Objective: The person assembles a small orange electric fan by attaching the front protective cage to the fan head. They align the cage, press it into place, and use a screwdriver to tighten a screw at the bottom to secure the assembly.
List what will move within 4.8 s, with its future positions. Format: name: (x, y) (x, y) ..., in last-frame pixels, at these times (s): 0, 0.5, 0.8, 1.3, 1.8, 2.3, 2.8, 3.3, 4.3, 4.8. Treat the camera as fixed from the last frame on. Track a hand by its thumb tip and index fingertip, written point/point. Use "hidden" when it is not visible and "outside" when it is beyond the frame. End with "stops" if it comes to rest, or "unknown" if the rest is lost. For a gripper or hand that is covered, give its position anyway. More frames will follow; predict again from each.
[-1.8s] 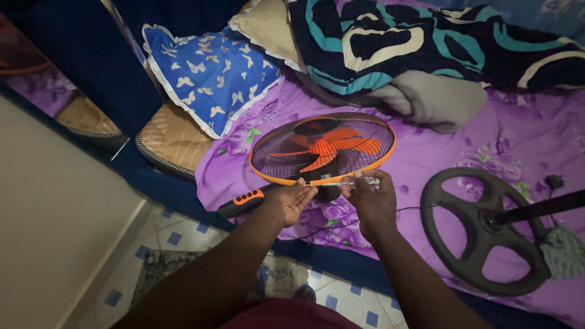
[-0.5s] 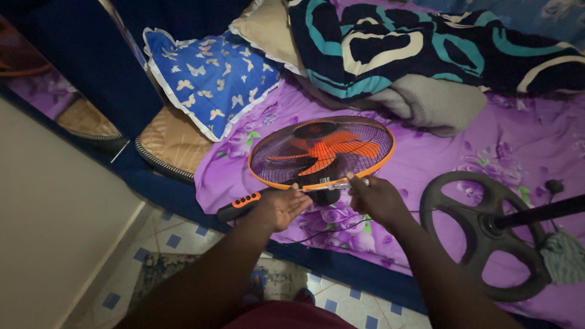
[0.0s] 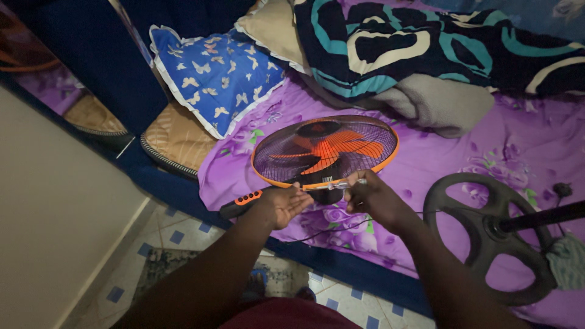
clear-handled screwdriver: (336, 186) (334, 185) (334, 188) (335, 187) (335, 187) (335, 187) (333, 187) (332, 189) (347, 189) (350, 197)
left hand: (296, 185)/(302, 189) (296, 183)/(303, 190) (290, 189)/(300, 193) (291, 189)/(293, 190) (291, 190)/(294, 192) (291, 190)/(293, 192) (291, 190)/(293, 193) (290, 190)/(291, 193) (284, 189)/(285, 190) (274, 195)/(269, 186)
right hand: (353, 182)/(352, 186) (347, 181)/(348, 183) (350, 193)/(347, 185) (349, 191)/(347, 186) (351, 184)/(351, 191) (349, 184)/(352, 184) (346, 177)/(351, 192) (346, 179)/(351, 193) (368, 191)/(360, 203) (349, 215)/(351, 209)

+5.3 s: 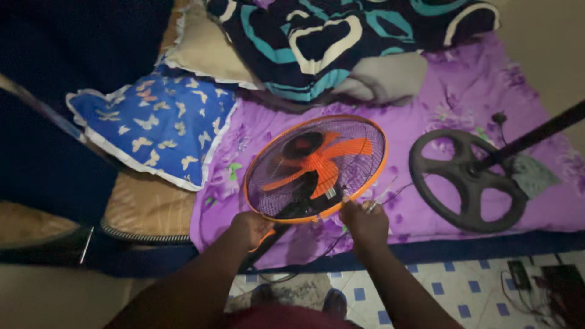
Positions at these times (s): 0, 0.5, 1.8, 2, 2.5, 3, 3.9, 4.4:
clear-handled screwdriver: (369, 208) (393, 195) (410, 181) (411, 189) (374, 218) (344, 224) (339, 225) (342, 222)
left hand: (266, 216)/(270, 213) (272, 220)/(274, 222) (350, 207)/(369, 193) (350, 203)/(367, 190) (348, 203)/(357, 194) (349, 204)/(359, 194) (350, 202)/(362, 193) (352, 201)/(357, 192)
right hand: (349, 199)/(360, 207) (359, 192)/(370, 201) (379, 178)/(384, 184) (376, 190)/(378, 196) (355, 215)/(353, 225) (332, 233)/(330, 230) (336, 229)/(330, 227) (334, 229)/(330, 232)

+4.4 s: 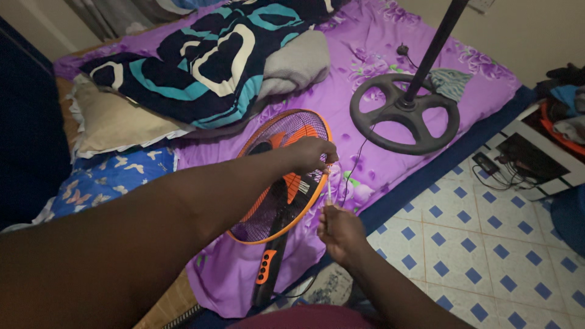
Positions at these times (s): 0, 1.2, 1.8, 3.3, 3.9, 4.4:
left hand: (327, 174)/(327, 164) (322, 176)/(325, 167) (324, 172)/(324, 163) (326, 171)/(329, 161) (325, 172)/(327, 165) (315, 180)/(325, 167)

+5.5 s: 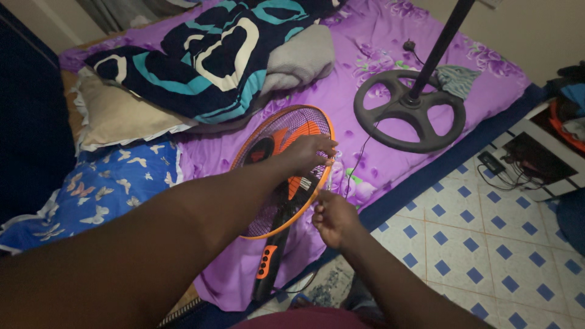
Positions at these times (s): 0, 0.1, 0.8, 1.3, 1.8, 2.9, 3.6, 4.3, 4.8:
clear-handled screwdriver: (328, 186) (328, 187) (331, 188) (333, 186) (334, 187) (333, 202) (357, 107) (319, 95) (303, 91)
orange-rimmed front fan cage: (282, 163) (282, 162) (281, 163) (282, 164) (282, 164) (275, 162) (282, 143) (275, 154) (269, 157)
left hand: (329, 166)/(331, 157) (329, 167)/(332, 157) (330, 166)/(334, 155) (329, 167)/(333, 159) (325, 171)/(332, 163) (329, 164)/(332, 154) (282, 131)/(271, 129) (241, 189)/(245, 201) (238, 200)/(247, 205)
right hand: (320, 195)/(321, 196) (320, 193)/(320, 196) (328, 195)/(323, 200) (325, 195)/(325, 197) (328, 192)/(329, 199) (335, 186)/(324, 199) (347, 112)/(344, 120) (312, 102)/(309, 99) (300, 101)/(297, 102)

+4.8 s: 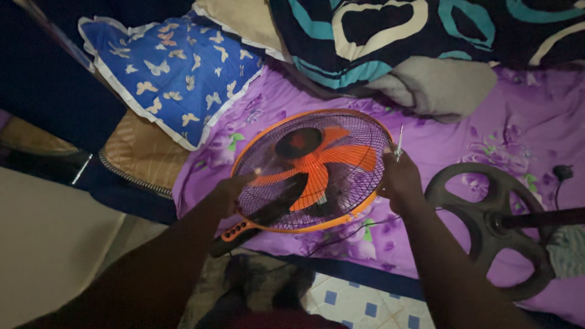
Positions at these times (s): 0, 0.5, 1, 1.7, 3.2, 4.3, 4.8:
clear-handled screwdriver: (399, 144) (410, 125) (424, 143) (424, 139) (375, 152) (394, 142) (398, 152)
orange-rimmed front fan cage: (312, 166) (318, 156) (323, 156) (312, 154) (310, 163) (312, 161) (317, 164)
left hand: (256, 172)/(260, 181) (253, 182)/(247, 189) (242, 200)/(245, 184) (234, 162)/(236, 167) (244, 178)/(255, 164) (252, 173)/(250, 178) (257, 176)/(248, 179)
right hand: (386, 151)/(384, 146) (393, 135)/(392, 132) (391, 170)/(390, 164) (399, 146)/(396, 146) (365, 154)/(379, 152) (385, 143)/(398, 149) (381, 153)/(404, 160)

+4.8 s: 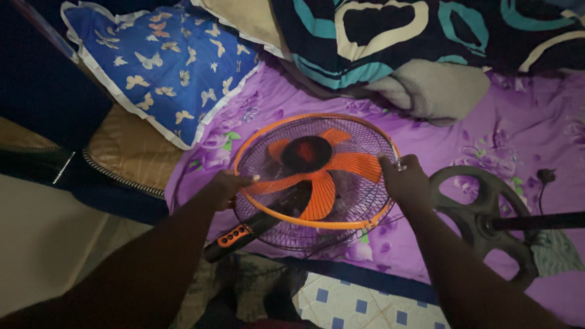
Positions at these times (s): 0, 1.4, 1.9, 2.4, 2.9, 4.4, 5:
clear-handled screwdriver: (397, 157) (443, 248) (488, 241) (477, 246) (480, 251) (474, 262) (476, 256)
orange-rimmed front fan cage: (316, 168) (370, 204) (392, 207) (385, 209) (377, 207) (366, 206) (369, 201)
fan head with orange blades and black control neck: (313, 181) (344, 204) (358, 206) stops
left hand: (255, 179)/(245, 182) (318, 178)/(292, 149) (323, 191)/(303, 189) (317, 170)/(304, 180) (295, 158)/(301, 158) (279, 183)/(283, 180) (284, 181)/(285, 184)
right hand: (381, 158)/(401, 165) (439, 246)/(427, 253) (480, 241)/(473, 249) (471, 240)/(464, 252) (471, 246)/(469, 254) (455, 254)/(449, 251) (442, 256)/(446, 252)

